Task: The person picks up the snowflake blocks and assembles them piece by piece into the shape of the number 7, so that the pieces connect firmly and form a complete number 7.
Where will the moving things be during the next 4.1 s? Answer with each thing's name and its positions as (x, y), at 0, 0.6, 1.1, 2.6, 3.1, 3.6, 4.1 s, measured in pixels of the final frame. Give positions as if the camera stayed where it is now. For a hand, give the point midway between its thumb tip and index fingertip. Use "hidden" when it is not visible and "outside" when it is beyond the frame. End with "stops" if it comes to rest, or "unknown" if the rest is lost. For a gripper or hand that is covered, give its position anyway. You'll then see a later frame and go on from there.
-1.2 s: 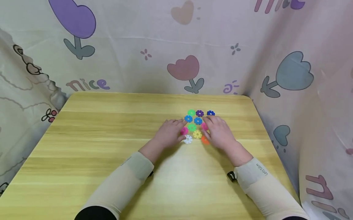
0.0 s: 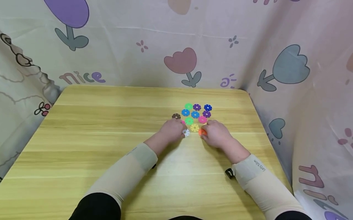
white snowflake block: (186, 133) (187, 133) (187, 131) (184, 126) stops
orange snowflake block: (202, 132) (202, 132) (201, 132) (193, 127) (193, 127) stops
left hand: (182, 134) (183, 134) (181, 133) (176, 129) stops
right hand: (199, 134) (199, 134) (199, 132) (194, 129) (192, 129) (191, 130) (190, 131)

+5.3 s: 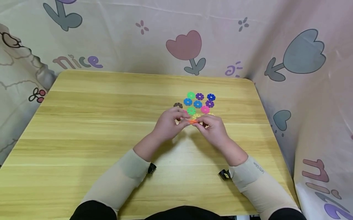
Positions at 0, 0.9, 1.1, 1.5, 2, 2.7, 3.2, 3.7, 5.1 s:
yellow snowflake block: (211, 115) (211, 115) (211, 115) (210, 115) (210, 116) (205, 118) (200, 119) (196, 121) (194, 123)
right hand: (191, 124) (207, 113) (209, 113) (209, 116) (209, 116) (204, 116) (199, 117) (196, 118) (194, 121)

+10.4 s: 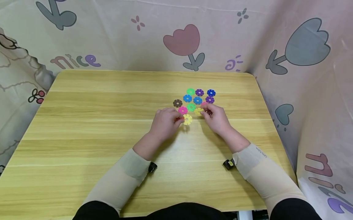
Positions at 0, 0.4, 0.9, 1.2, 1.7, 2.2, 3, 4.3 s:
yellow snowflake block: (199, 112) (199, 112) (195, 116) (195, 117) (194, 118) (194, 118) (194, 119) (191, 119)
right hand: (198, 110) (199, 113) (196, 117) (196, 118) (195, 119) (195, 119) (194, 119) (190, 120)

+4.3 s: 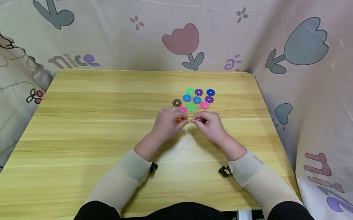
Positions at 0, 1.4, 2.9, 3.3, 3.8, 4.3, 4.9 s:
pink snowflake block: (205, 106) (205, 106) (204, 105) (204, 105) (205, 105) (204, 108) (199, 111)
right hand: (189, 120) (200, 108) (199, 103) (200, 104) (202, 104) (202, 105) (198, 109)

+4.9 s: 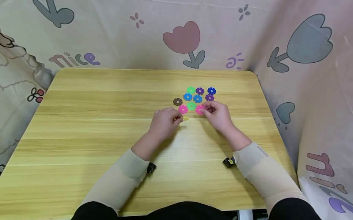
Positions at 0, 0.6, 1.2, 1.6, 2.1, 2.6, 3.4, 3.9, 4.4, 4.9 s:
yellow snowflake block: hidden hidden hidden hidden hidden hidden (179, 121) (186, 130) (186, 133) (185, 134)
yellow snowflake block: (185, 119) (186, 118) (186, 118) (187, 118) (187, 117) (187, 116) (188, 117) (190, 123) (189, 125) (187, 125)
pink snowflake block: (200, 110) (197, 112) (194, 115) (193, 116) (193, 117) (193, 116) (193, 115) (193, 117) (191, 118) (188, 119)
left hand: (179, 120) (179, 119) (180, 119) (180, 119) (181, 119) (181, 118) (183, 121) (184, 113) (186, 119) (183, 118)
right hand: (199, 108) (196, 110) (193, 113) (192, 114) (192, 114) (192, 114) (192, 113) (193, 115) (192, 115) (203, 105)

